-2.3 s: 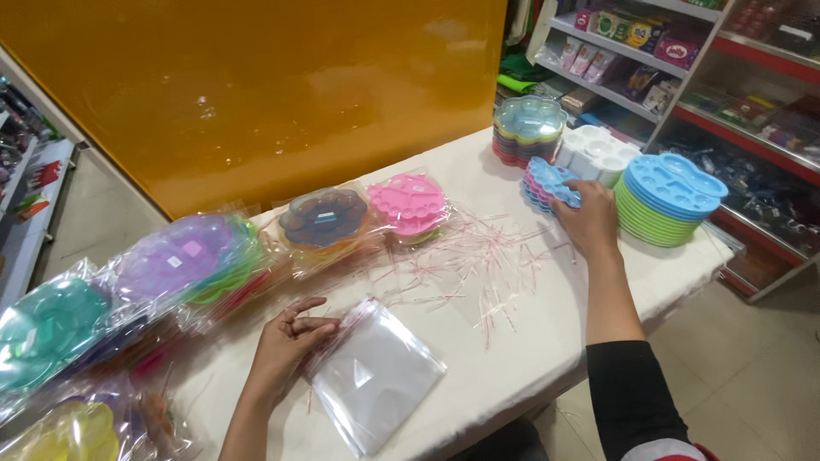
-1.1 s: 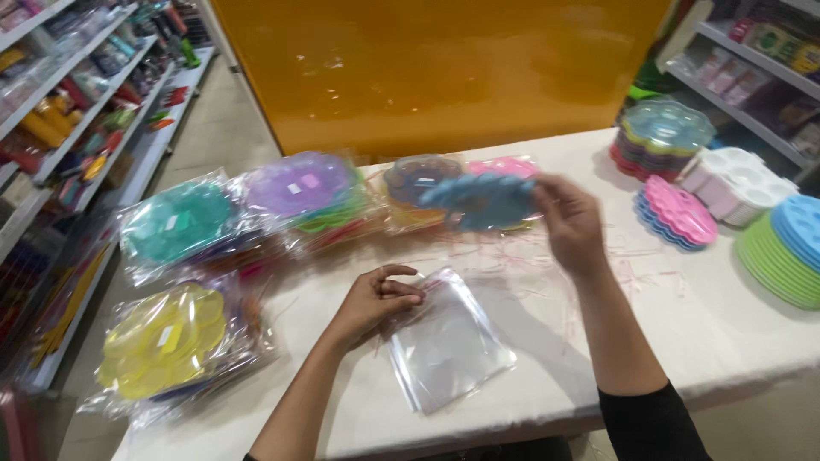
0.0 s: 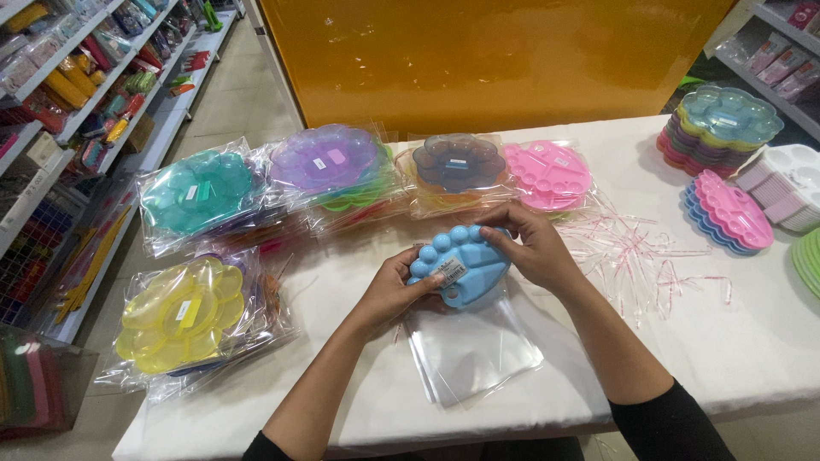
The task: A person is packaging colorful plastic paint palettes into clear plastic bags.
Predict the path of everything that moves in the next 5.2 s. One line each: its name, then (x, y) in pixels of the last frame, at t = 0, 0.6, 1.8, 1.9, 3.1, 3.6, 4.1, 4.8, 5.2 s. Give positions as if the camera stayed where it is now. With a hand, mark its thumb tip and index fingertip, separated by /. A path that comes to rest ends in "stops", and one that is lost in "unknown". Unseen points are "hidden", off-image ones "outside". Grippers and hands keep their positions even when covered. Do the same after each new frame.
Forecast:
small blue paint palette: (463, 265) (455, 296) (451, 313) (450, 314) (452, 315) (454, 297) (456, 297) stops
left hand: (450, 281)/(450, 250) (436, 262)/(437, 238) (423, 258)/(429, 243) (424, 259)/(431, 243) (428, 259)/(438, 240) (413, 251)/(425, 241) (416, 251)/(427, 237) (417, 257)/(421, 237) (411, 256)/(421, 246)
right hand: (481, 232)/(476, 223) (466, 251)/(461, 252) (423, 243)/(427, 241) (423, 245)/(428, 241) (433, 236)/(436, 235) (615, 193)/(611, 193) (527, 248)/(517, 241) (494, 256)/(488, 247) (500, 255)/(494, 238)

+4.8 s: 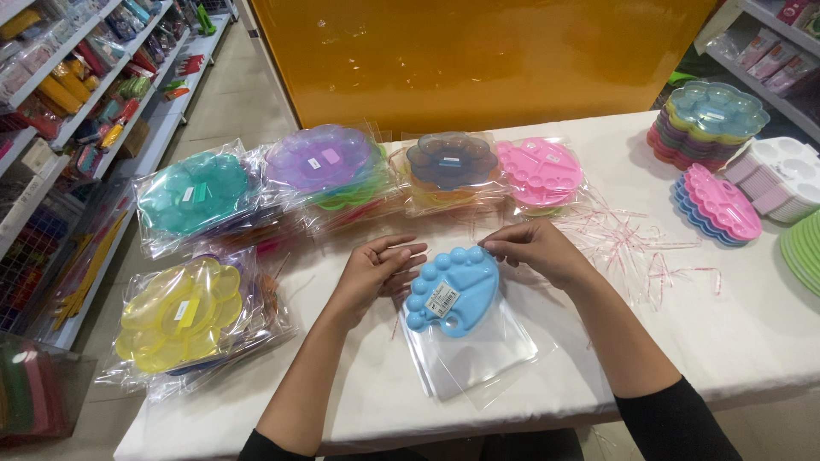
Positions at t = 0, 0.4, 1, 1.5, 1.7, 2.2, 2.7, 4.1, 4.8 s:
small blue paint palette: (455, 291) (456, 291) (456, 293) (454, 293) (455, 294) (453, 291) (453, 293) (460, 291) (578, 140)
clear plastic bag: (471, 320) (473, 321) (469, 324) (467, 324) (466, 324) (465, 324) (465, 325) (469, 321) (579, 140)
left hand: (411, 253)/(416, 234) (406, 252)/(416, 242) (406, 259)/(417, 254) (404, 266)/(413, 257) (405, 266)/(412, 256) (403, 258)/(401, 257) (403, 255)/(401, 260) (420, 261)/(412, 235) (435, 305)/(434, 288)
right hand: (488, 251)/(482, 242) (494, 250)/(487, 233) (501, 262)/(494, 260) (502, 261)/(495, 267) (502, 262)/(495, 268) (499, 265)/(499, 272) (500, 264)/(496, 272) (499, 268)/(487, 261) (605, 169)/(603, 167)

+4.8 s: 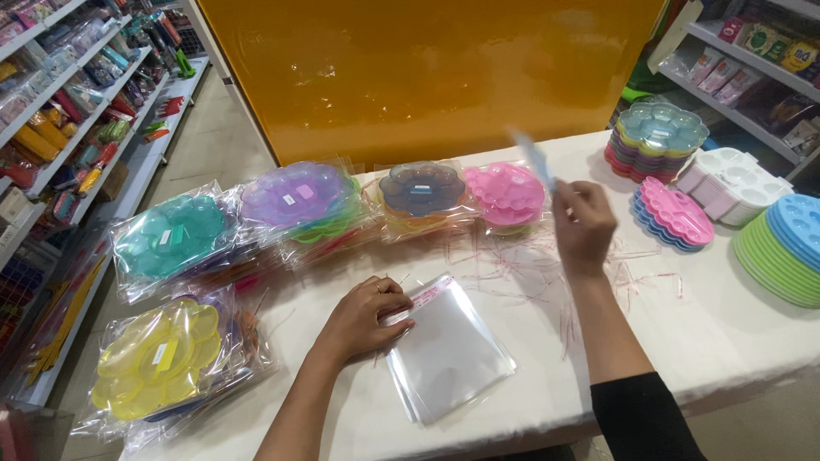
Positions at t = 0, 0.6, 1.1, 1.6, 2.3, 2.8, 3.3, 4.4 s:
small blue paint palette: (536, 160) (509, 181) stops
small pink paint palette: (676, 210) (676, 210) (676, 210) (676, 210) (676, 210) (675, 205) (679, 209) (434, 260)
clear plastic bag: (536, 160) (510, 185) stops
left hand: (411, 327)/(410, 309) (408, 323)/(405, 308) (405, 313)/(406, 308) (399, 289)/(373, 239) (406, 297)/(391, 256) (406, 292)/(395, 256) (404, 293)/(394, 258) (417, 305)/(408, 265)
right hand: (559, 186)/(557, 184) (512, 224)/(505, 209) (460, 294)/(458, 297) (459, 272)/(452, 276) (555, 195)/(553, 195) (675, 233)/(686, 223) (711, 222)/(711, 213) (470, 231)/(460, 234)

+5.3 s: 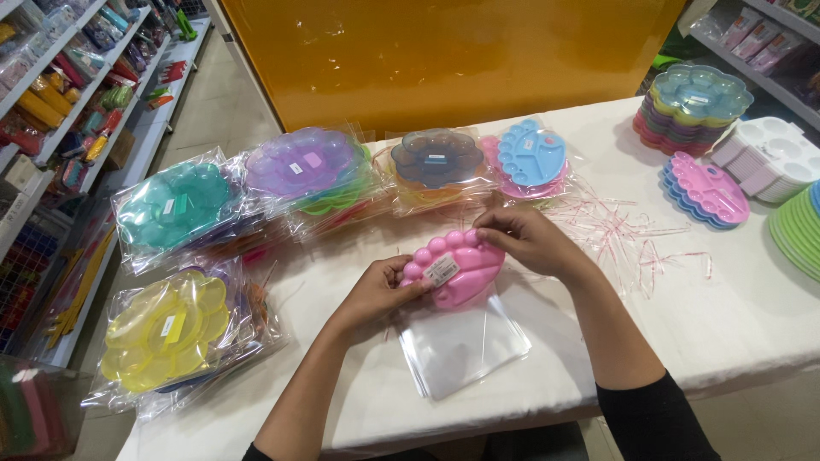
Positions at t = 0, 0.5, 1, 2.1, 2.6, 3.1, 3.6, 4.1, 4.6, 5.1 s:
small pink paint palette: (455, 268) (448, 286) (437, 308) (450, 320) (453, 320) (451, 301) (446, 297) stops
left hand: (437, 284)/(440, 268) (445, 295)/(444, 270) (430, 276)/(431, 247) (418, 260)/(426, 246) (424, 265)/(433, 246) (407, 258)/(418, 242) (401, 254)/(411, 237) (401, 253)/(412, 237) (397, 256)/(402, 241) (396, 268)/(402, 258)
right hand: (479, 230)/(470, 231) (465, 245)/(453, 233) (447, 256)/(434, 263) (424, 250)/(424, 242) (430, 241)/(434, 244) (509, 191)/(509, 193) (563, 203)/(563, 209) (481, 248)/(473, 243) (481, 247)/(473, 231) (487, 251)/(480, 248)

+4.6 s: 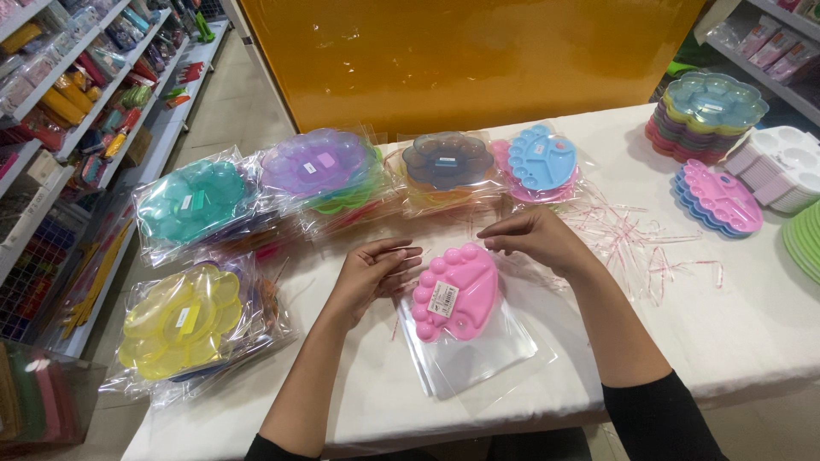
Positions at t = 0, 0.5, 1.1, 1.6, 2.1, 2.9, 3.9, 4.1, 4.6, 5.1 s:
small pink paint palette: (456, 293) (456, 293) (457, 296) (455, 297) (453, 300) (593, 118) (547, 152) stops
clear plastic bag: (474, 323) (473, 324) (474, 326) (470, 328) (467, 330) (594, 118) (548, 156) stops
left hand: (406, 255)/(411, 240) (405, 267)/(411, 257) (403, 270)/(410, 267) (413, 273)/(404, 260) (414, 268)/(403, 247) (425, 297)/(428, 282) (425, 295)/(427, 287) (424, 294)/(427, 288) (427, 275)/(431, 239) (430, 281)/(428, 266)
right hand: (489, 248)/(482, 232) (495, 252)/(489, 249) (497, 255)/(488, 260) (495, 256)/(484, 261) (479, 267)/(473, 255) (617, 153)/(620, 150) (503, 262)/(493, 261) (478, 281)/(482, 270) (470, 258)/(467, 256) (613, 172)/(619, 162)

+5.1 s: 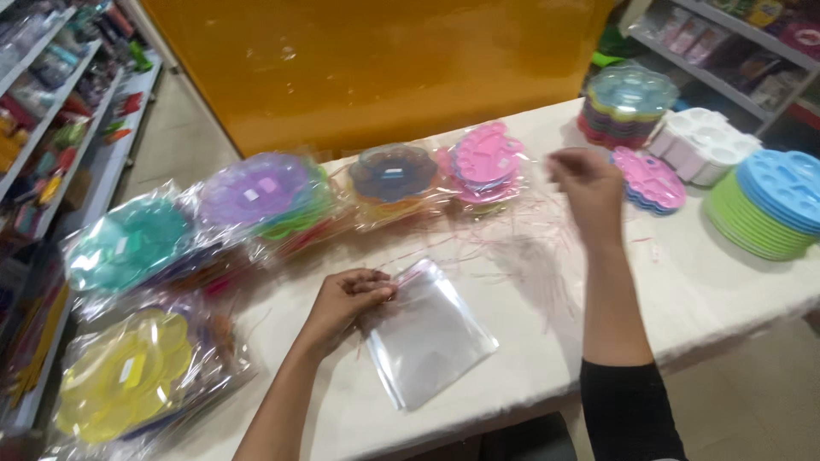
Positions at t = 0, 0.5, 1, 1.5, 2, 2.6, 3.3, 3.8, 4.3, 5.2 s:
small pink paint palette: (650, 177) (651, 173) (650, 176) (657, 129) (395, 245) (416, 265) (411, 283) (406, 286) (393, 315) (406, 323)
left hand: (390, 291)/(387, 277) (390, 295)/(388, 281) (390, 294)/(390, 282) (394, 297)/(392, 284) (400, 303)/(397, 283) (401, 309)/(401, 289) (407, 297)/(406, 279) (401, 293)/(395, 266) (384, 277)/(378, 253) (373, 268)/(381, 251)
right hand: (548, 165)/(552, 156) (659, 207)/(658, 196) (650, 207)/(655, 189) (689, 156)/(683, 151) (438, 224)/(423, 220) (446, 237)/(432, 236) (430, 250)/(413, 241) (418, 255)/(412, 242) (411, 271)/(399, 270) (379, 258)/(374, 248)

